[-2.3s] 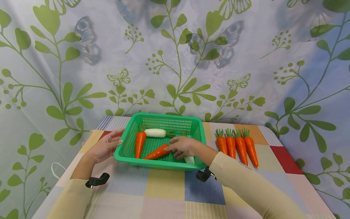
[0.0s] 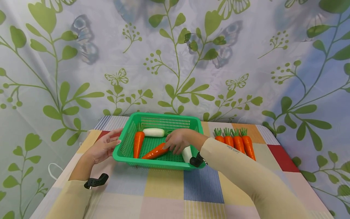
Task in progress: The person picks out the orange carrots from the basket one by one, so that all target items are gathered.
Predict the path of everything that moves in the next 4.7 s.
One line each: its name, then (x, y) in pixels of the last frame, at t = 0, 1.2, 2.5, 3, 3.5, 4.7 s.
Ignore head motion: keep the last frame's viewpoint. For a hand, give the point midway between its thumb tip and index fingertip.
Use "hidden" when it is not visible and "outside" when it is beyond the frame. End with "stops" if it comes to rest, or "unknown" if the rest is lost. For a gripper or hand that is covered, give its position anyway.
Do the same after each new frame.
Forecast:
orange carrot: (156, 152) (154, 150) (156, 147) (160, 144) (160, 137) (173, 132)
right hand: (167, 145) (162, 143) (165, 140) (165, 135) (165, 127) (174, 120)

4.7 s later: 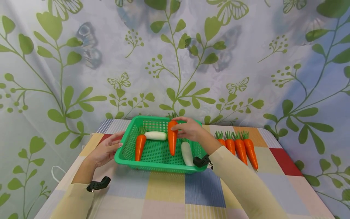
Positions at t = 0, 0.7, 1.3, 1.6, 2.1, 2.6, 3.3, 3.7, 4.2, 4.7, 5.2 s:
orange carrot: (172, 136) (185, 137) (199, 139) (207, 141) (219, 145) (228, 148) (245, 152) (254, 150) (259, 149) stops
right hand: (174, 124) (186, 123) (202, 125) (211, 127) (224, 132) (234, 135) (252, 140) (262, 139) (264, 138) (261, 139) (259, 141)

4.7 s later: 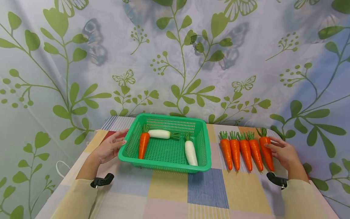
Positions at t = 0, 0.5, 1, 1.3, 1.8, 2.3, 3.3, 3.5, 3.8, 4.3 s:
right hand: (268, 140) (266, 142) (267, 144) (268, 144) (269, 144) (269, 143) (256, 138) (249, 139) (238, 139) (218, 136)

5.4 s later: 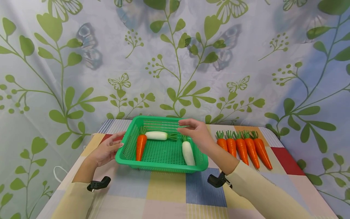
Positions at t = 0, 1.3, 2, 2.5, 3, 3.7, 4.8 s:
right hand: (180, 127) (154, 128) (149, 129) (146, 133) (145, 135) (142, 138) (141, 138)

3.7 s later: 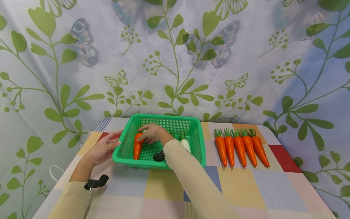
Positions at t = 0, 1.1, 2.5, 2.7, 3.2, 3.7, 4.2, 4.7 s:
orange carrot: (138, 145) (138, 145) (140, 141) (140, 140) (145, 134) (150, 130) (157, 129) (162, 132)
right hand: (139, 137) (139, 136) (142, 131) (142, 129) (148, 123) (153, 118) (161, 117) (165, 119)

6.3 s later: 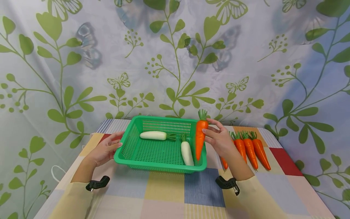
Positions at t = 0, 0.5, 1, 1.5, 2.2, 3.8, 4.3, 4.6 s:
orange carrot: (201, 139) (212, 140) (224, 143) (234, 148) (250, 149) hidden (270, 154) (270, 153)
right hand: (207, 125) (220, 127) (231, 130) (241, 134) (256, 136) unknown

